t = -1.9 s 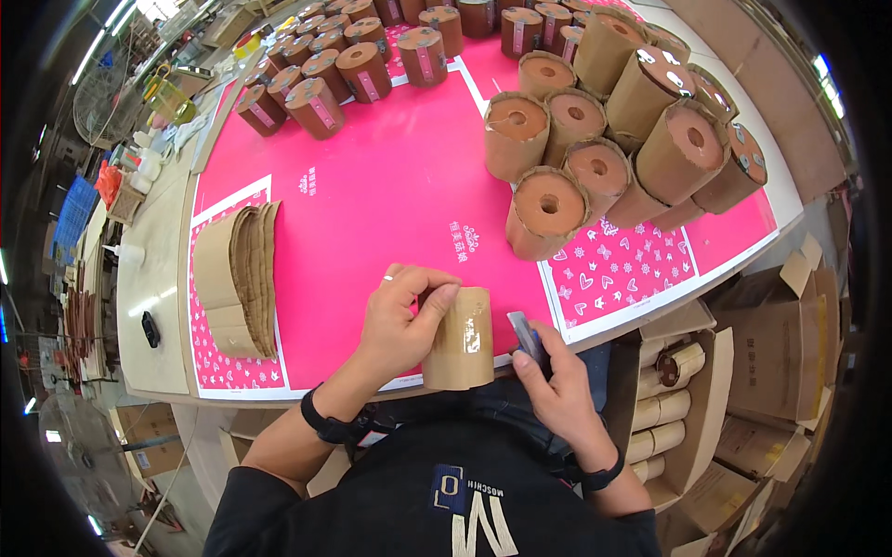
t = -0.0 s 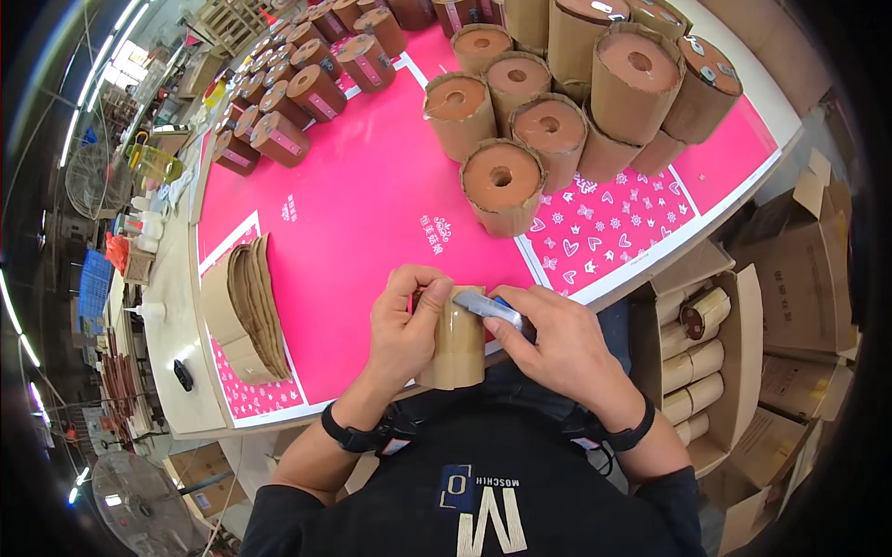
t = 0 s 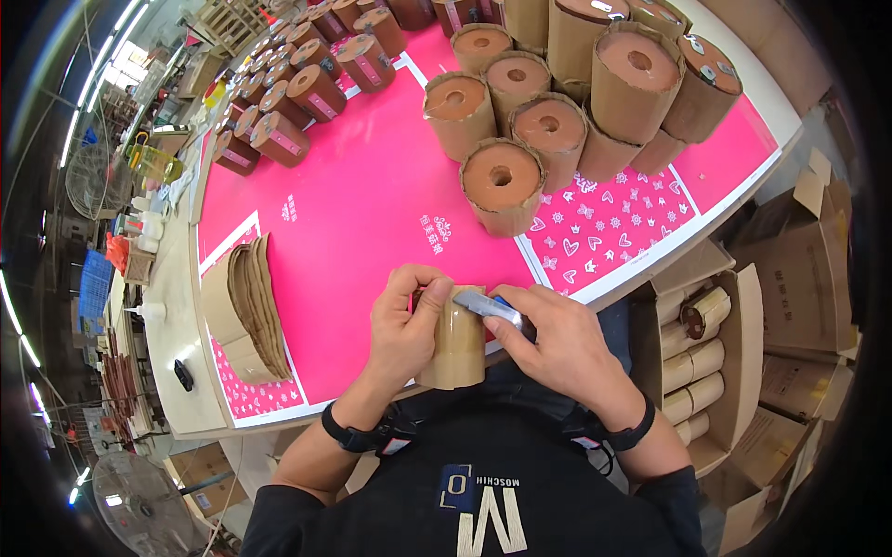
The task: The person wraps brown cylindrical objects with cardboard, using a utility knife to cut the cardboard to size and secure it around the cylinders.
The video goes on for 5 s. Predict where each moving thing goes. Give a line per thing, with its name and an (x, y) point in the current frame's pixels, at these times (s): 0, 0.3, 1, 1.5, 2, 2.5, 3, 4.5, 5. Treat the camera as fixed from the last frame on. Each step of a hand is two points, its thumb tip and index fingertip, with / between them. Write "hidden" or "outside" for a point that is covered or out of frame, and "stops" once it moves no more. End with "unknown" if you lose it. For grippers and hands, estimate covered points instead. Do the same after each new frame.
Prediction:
blue utility knife: (491, 309) (489, 311) (482, 322) (502, 403) (474, 367) (569, 316) (589, 307) (613, 327) (622, 309)
brown cylinder with metal strip: (452, 341) (452, 344) (449, 350) (445, 337) (459, 341) (537, 320) (547, 315) (364, 216) (358, 192)
cardboard wrapper: (452, 344) (453, 347) (452, 353) (470, 331) (416, 351) (427, 352) (181, 314) (229, 322) (229, 322)
left hand: (440, 282)/(442, 285) (438, 280)/(439, 286) (428, 285)/(439, 293) (422, 270)/(424, 275) (406, 342)/(397, 298) (398, 349)/(416, 335) (237, 369)/(219, 339) (396, 245)/(344, 208) (378, 194)/(328, 161)
right hand: (495, 322)/(502, 295) (494, 325)/(499, 302) (486, 336)/(496, 314) (503, 427)/(506, 393) (474, 382)/(478, 342) (536, 341)/(572, 289) (550, 333)/(580, 271) (579, 315)/(592, 278) (590, 300)/(603, 271)

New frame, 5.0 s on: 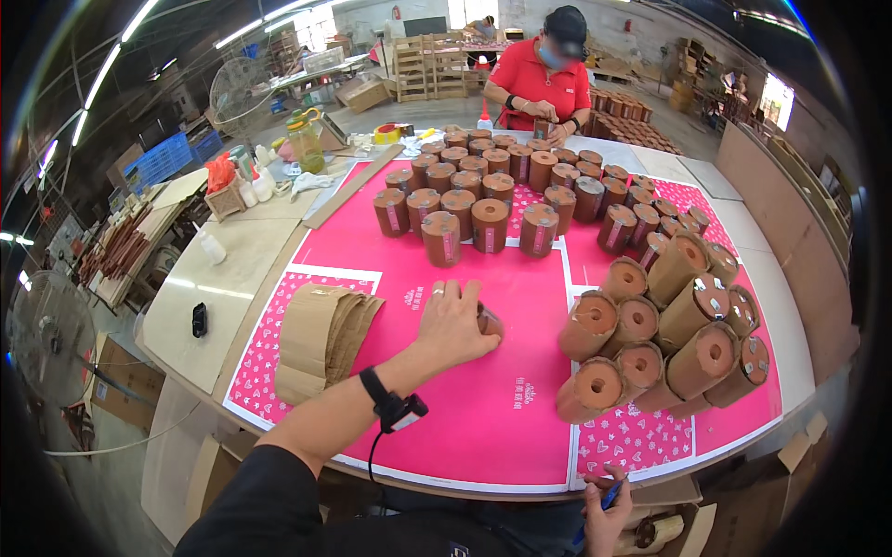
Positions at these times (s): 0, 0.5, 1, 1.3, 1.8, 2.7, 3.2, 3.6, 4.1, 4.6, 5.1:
blue utility knife: (605, 501) (593, 513) (589, 506) (589, 504) (550, 489) (542, 495) (575, 516) (565, 485) (592, 488) (582, 494) (582, 498)
brown cylinder with metal strip: (478, 326) (486, 287) (497, 300) (502, 331) (529, 434) (528, 438) (530, 448) (523, 436) (540, 472) (537, 479) (539, 485)
left hand: (491, 337)/(472, 287) (494, 290)/(470, 252) (471, 262)/(495, 282) (484, 293)/(512, 314) (507, 386)/(531, 408) (503, 389)/(525, 407) (509, 407)/(520, 406) (497, 413)/(501, 397) (532, 495)/(533, 431) (528, 505)/(528, 438) (529, 516)/(532, 450)
right hand: (587, 487)/(605, 470) (577, 499)/(595, 482) (567, 498)/(585, 482) (571, 503)/(594, 482) (536, 500)/(558, 476) (530, 503)/(544, 482) (593, 501)/(584, 472) (538, 470)/(559, 463) (563, 478)/(583, 459) (554, 487)/(583, 461) (552, 494)/(573, 476)

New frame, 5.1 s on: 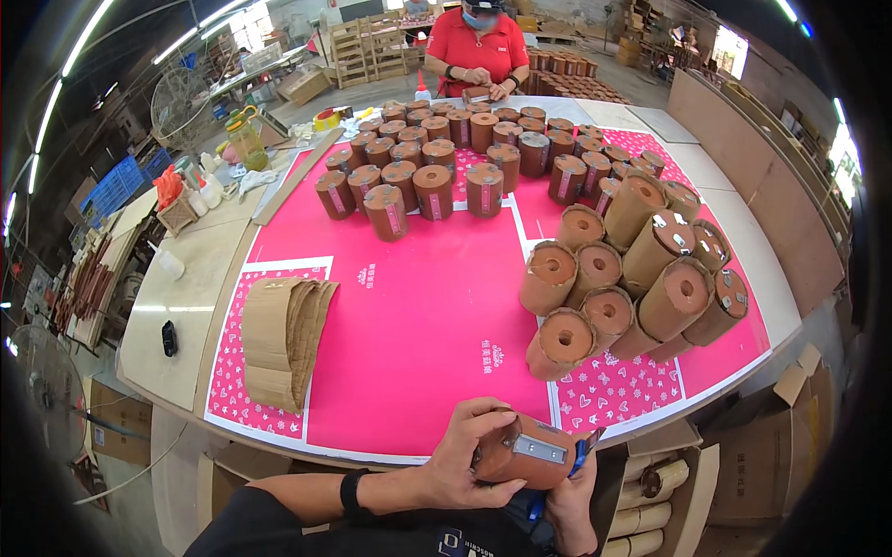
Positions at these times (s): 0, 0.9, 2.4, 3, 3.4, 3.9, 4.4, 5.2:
blue utility knife: (576, 458) (546, 449) (610, 483) (644, 479) (605, 480) (593, 478) (552, 468) (550, 450)
brown cylinder with metal strip: (524, 451) (499, 433) (445, 272) (447, 215) stops
brown cylinder with metal strip: (562, 344) (562, 344) (562, 344) (562, 344) (565, 341) (502, 369) (464, 423) (488, 441)
cardboard wrapper: (551, 361) (551, 361) (551, 361) (551, 361) (560, 358) (504, 381) (470, 423) (487, 444)
left hand: (521, 484)/(509, 414) (477, 450)/(459, 378) (462, 283)/(439, 241) (534, 279)/(506, 225) (583, 365)/(563, 293) (518, 376)/(496, 329) (478, 452)/(470, 380) (486, 484)/(512, 403)
right hand: (544, 458)/(563, 436) (523, 446)/(532, 432) (590, 476)/(598, 467) (618, 472)/(626, 465) (595, 481)/(607, 460) (582, 479)/(588, 461) (541, 474)/(544, 450) (529, 459)/(545, 435)

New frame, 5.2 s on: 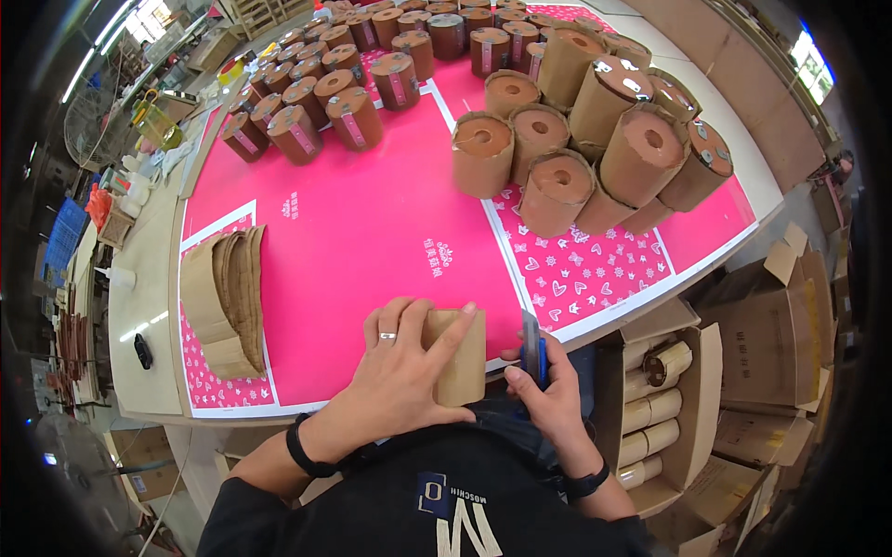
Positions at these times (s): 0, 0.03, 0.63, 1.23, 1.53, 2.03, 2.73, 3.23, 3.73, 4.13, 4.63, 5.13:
blue utility knife: (531, 351) (527, 352) (535, 344) (503, 355) (487, 352) (481, 357) (486, 357) (470, 410) (473, 398) (494, 378) (552, 370) (543, 366)
brown cylinder with metal strip: (453, 356) (453, 356) (473, 338) (440, 362) (436, 362) (435, 364) (439, 366) (443, 361) (453, 364) (476, 361) (514, 362) (502, 351)
cardboard wrapper: (457, 358) (456, 358) (474, 341) (440, 365) (436, 365) (435, 368) (439, 370) (443, 363) (427, 360) (412, 404) (340, 319) (225, 301)
left hand: (468, 404)/(469, 306) (466, 401)/(465, 305) (461, 312)/(455, 281) (450, 318)/(456, 309) (448, 320)/(450, 314) (447, 318)/(452, 315) (449, 322)/(448, 319) (454, 314)/(452, 314) (424, 341)/(409, 300) (399, 396)/(395, 317) (280, 348)/(280, 295) (275, 359)/(262, 333)
right hand: (509, 366)/(522, 333) (503, 368)/(516, 333) (512, 357)/(525, 331) (505, 361)/(498, 351) (490, 360)/(487, 347) (484, 361)/(479, 351) (485, 361)/(481, 349) (477, 418)/(473, 396) (445, 417)/(468, 369) (459, 396)/(509, 334) (500, 390)/(544, 327) (487, 385)/(534, 311)

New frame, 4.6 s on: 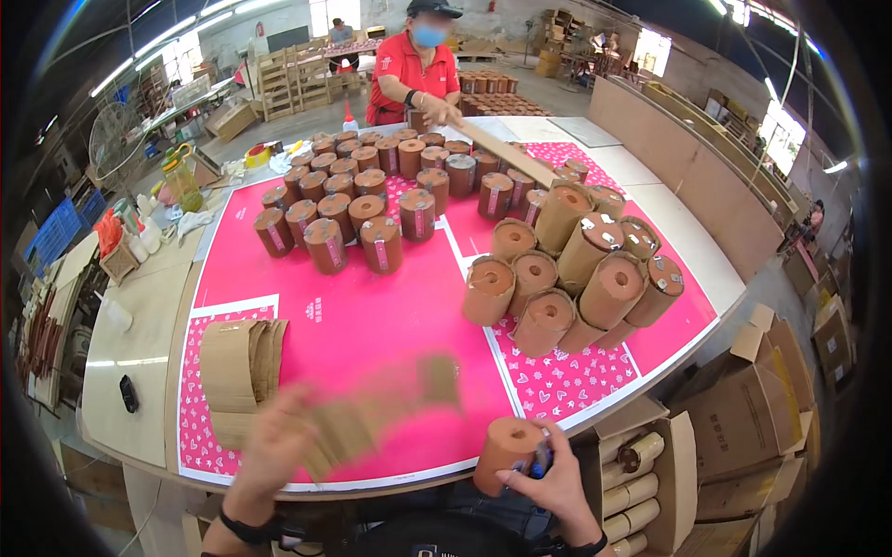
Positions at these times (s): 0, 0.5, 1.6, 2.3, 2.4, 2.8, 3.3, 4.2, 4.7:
blue utility knife: (539, 458) (532, 455) (539, 442) (554, 472) (544, 473) (511, 478) (534, 480) (506, 468) (501, 456)
brown cylinder with metal strip: (507, 454) (498, 444) (412, 367) (376, 262) (379, 252) stops
cardboard wrapper: (365, 415) (242, 382) stops
brown cylinder with metal strip: (613, 290) (613, 290) (613, 290) (613, 290) (613, 290) (613, 290) (606, 280) (443, 454) (439, 447)
cardboard wrapper: (604, 308) (604, 308) (604, 308) (604, 308) (604, 308) (604, 308) (599, 300) (443, 453) (442, 448)
left hand: (306, 433)/(310, 388) (285, 443)/(274, 418) (416, 402)/(382, 343) (382, 283)/(356, 266) (386, 268)/(360, 257) (543, 303)/(541, 246) (623, 301)/(613, 253) (423, 508)/(433, 423) (455, 484)/(459, 409)
right hand: (496, 475)/(531, 427) (487, 471)/(524, 414) (510, 440)/(524, 407) (534, 450)/(547, 426) (525, 457)/(539, 430) (493, 480)/(500, 457) (514, 484)/(519, 472) (481, 475)/(489, 464) (482, 458)/(487, 441)

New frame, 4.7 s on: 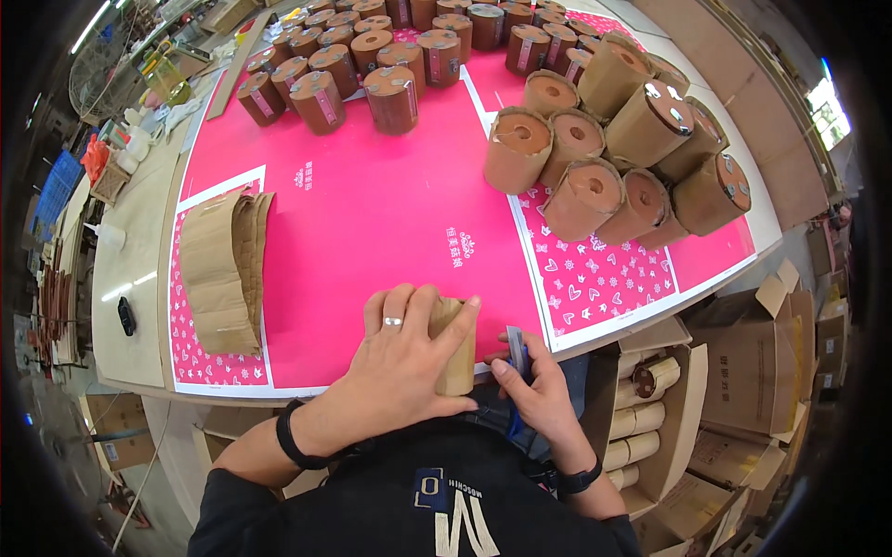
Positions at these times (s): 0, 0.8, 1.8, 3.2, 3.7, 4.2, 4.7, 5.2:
blue utility knife: (519, 362) (487, 346) (489, 423) (564, 345) (548, 387) (554, 356) (538, 349) (530, 346)
brown cylinder with metal strip: (446, 347) (442, 349) (445, 349) (518, 332) (493, 351) (474, 344) stops
cardboard wrapper: (450, 350) (443, 352) (468, 350) (210, 269) (202, 272) stops
left hand: (462, 394)/(474, 300) (452, 303)/(446, 298) (440, 283)/(437, 284) (243, 330)/(234, 290) (492, 419)/(485, 301) (479, 374)/(459, 303) (486, 379)/(460, 305) (485, 380)/(461, 308)
right hand: (496, 363)/(503, 340) (485, 347)/(489, 333) (479, 436)/(483, 417) (516, 368)/(561, 293) (493, 410)/(543, 312) (556, 360)/(556, 349) (535, 352)/(549, 339) (520, 353)/(540, 335)

